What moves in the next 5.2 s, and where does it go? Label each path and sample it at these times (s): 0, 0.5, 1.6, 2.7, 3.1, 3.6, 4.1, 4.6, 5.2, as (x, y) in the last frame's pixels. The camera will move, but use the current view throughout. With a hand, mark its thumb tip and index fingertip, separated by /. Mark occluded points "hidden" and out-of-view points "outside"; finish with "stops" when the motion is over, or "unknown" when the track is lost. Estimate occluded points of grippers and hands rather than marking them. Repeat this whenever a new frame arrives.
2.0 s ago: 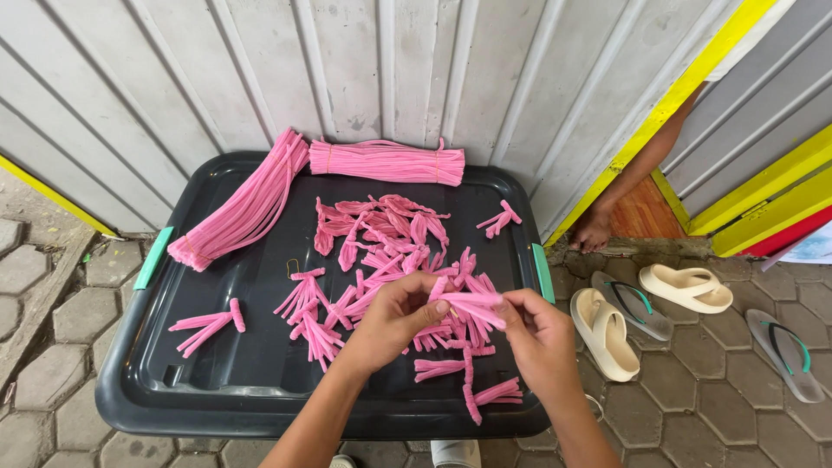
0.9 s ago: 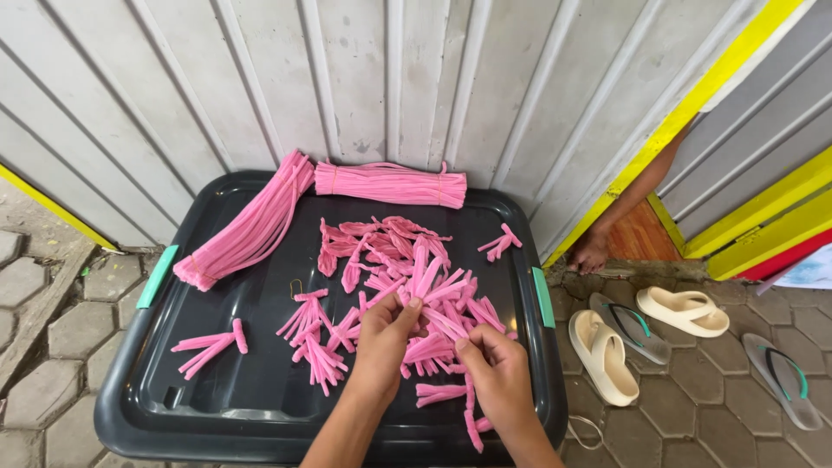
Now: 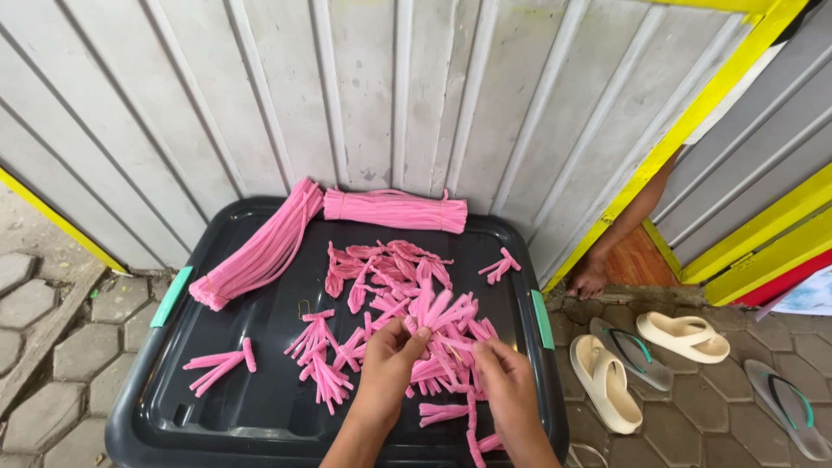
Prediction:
bunch of short pink pipe cleaners: (437, 322) (444, 324) (448, 330) (437, 333) (437, 331) (432, 329) (436, 336) (444, 340) (442, 330)
left hand: (427, 327)/(429, 336) (433, 333)/(432, 324) (438, 344)/(433, 329) (434, 344)/(425, 329) (437, 345)/(435, 346) (434, 341)/(438, 346) (441, 344)/(448, 364) (448, 353)/(447, 365) (445, 343)/(439, 352)
right hand: (474, 346)/(480, 374) (476, 330)/(491, 359) (482, 333)/(482, 357) (442, 363)/(441, 362) (446, 354)/(444, 354) (444, 344)/(439, 340) (443, 354)/(445, 354) (457, 343)/(456, 351) (451, 350)/(451, 362)

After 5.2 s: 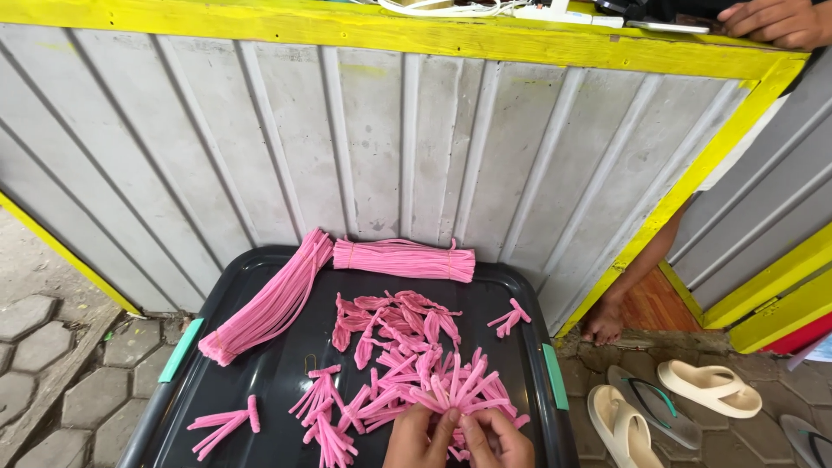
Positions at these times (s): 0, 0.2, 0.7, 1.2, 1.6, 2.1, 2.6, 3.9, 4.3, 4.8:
bunch of short pink pipe cleaners: (452, 396) (448, 394) (459, 395) (454, 397) (456, 410) (464, 399) (477, 424) (455, 425) (459, 430) (452, 427)
left hand: (456, 411)/(449, 419) (450, 408)/(437, 428) (453, 407)/(444, 422) (448, 414)/(432, 440) (457, 424)/(451, 458) (463, 415)/(460, 439) (473, 432)/(467, 452) (459, 450)/(458, 453) (459, 452)/(455, 447) (447, 445)/(447, 440)
right hand: (463, 419)/(462, 432) (461, 423)/(457, 430) (466, 419)/(466, 426) (483, 434)/(478, 443) (476, 439)/(474, 431) (477, 429)/(477, 416) (489, 464)/(489, 466) outside (480, 462)/(478, 467) outside

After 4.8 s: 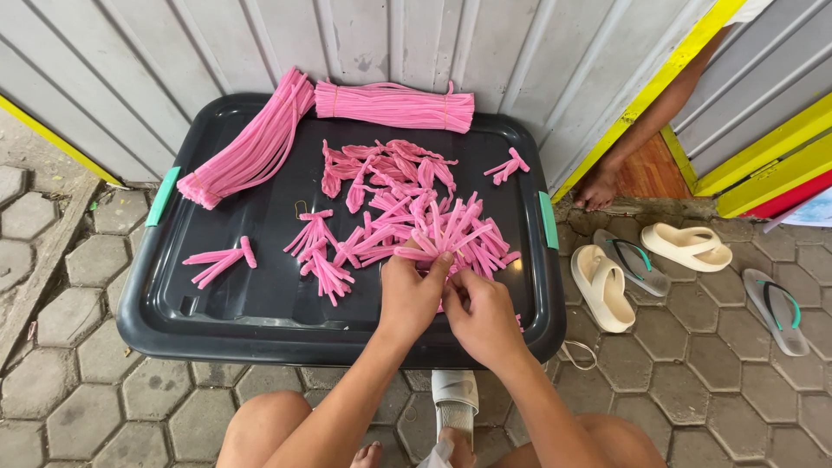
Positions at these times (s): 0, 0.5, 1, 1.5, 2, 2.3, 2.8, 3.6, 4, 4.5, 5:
bunch of short pink pipe cleaners: (446, 241) (443, 239) (362, 200) (456, 231) (463, 239) (441, 228) (448, 241) (498, 243) (504, 239) (501, 245) (492, 255)
left hand: (441, 257)/(441, 254) (440, 254)/(441, 252) (381, 209)/(388, 212) (464, 243)/(459, 238) (468, 248)/(463, 244) (452, 240)/(444, 235) (452, 255)/(448, 267) (477, 259)/(479, 252) (472, 254)/(475, 246) (473, 258)/(473, 255) (443, 237)/(445, 238)
right hand: (449, 292)/(446, 299) (451, 286)/(450, 292) (513, 264)/(508, 268) (474, 266)/(465, 276) (474, 277)/(473, 278) (453, 311)/(452, 314) (573, 259)/(568, 262) (515, 248)/(507, 252) (519, 245)/(511, 259) (494, 255)/(494, 262) (480, 259)/(480, 278)

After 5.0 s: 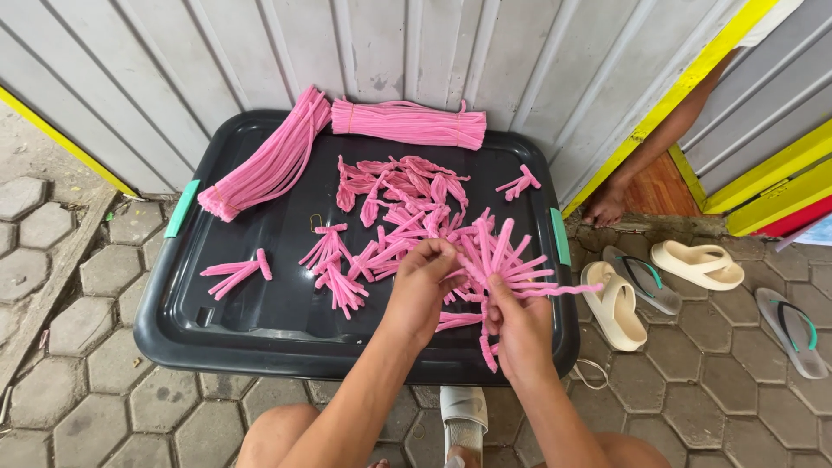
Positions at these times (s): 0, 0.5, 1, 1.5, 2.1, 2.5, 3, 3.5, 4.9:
bunch of short pink pipe cleaners: (502, 270) (441, 293) (435, 298) (464, 274) (479, 285) (478, 287) (493, 296) (505, 280) (502, 271)
left hand: (454, 252)/(456, 252) (364, 228)/(370, 227) (368, 219)/(373, 223) (427, 233)/(404, 189) (442, 242)/(497, 256) (461, 250)/(498, 259) (480, 276)/(505, 274) (486, 289)/(503, 273) (487, 311)/(503, 294)
right hand: (489, 274)/(490, 293) (424, 312)/(424, 325) (417, 314)/(419, 328) (458, 284)/(463, 297) (464, 297)/(479, 314) (454, 304)/(469, 323) (462, 307)/(468, 318) (512, 269)/(509, 264) (538, 259)/(527, 258)

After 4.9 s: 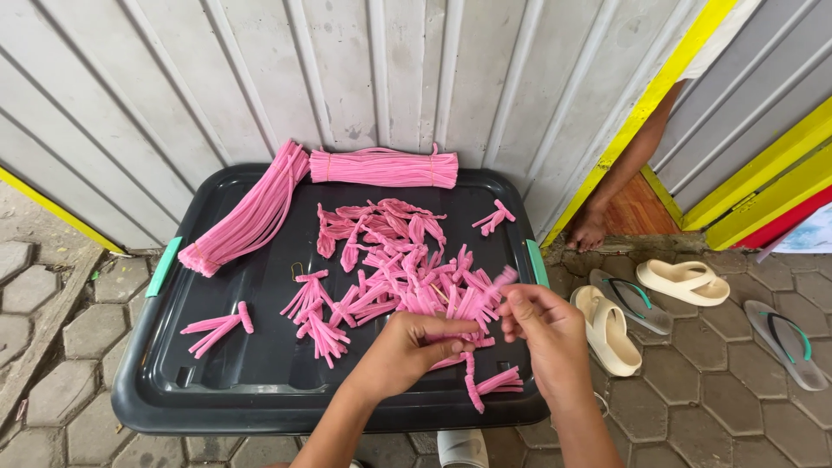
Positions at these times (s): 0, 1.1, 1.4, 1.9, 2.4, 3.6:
bunch of short pink pipe cleaners: (478, 309) (490, 316) (490, 311) (492, 318) (466, 349) (467, 368)
left hand: (466, 350)/(481, 332) (467, 355)/(491, 345) (478, 346)/(494, 332) (490, 358)/(502, 343) (470, 408)/(501, 396) (473, 355)/(517, 380)
right hand: (511, 295)/(502, 294) (537, 296)/(538, 296) (542, 293)/(538, 284) (498, 306)/(501, 327) (467, 331)/(487, 353) (466, 328)/(457, 338)

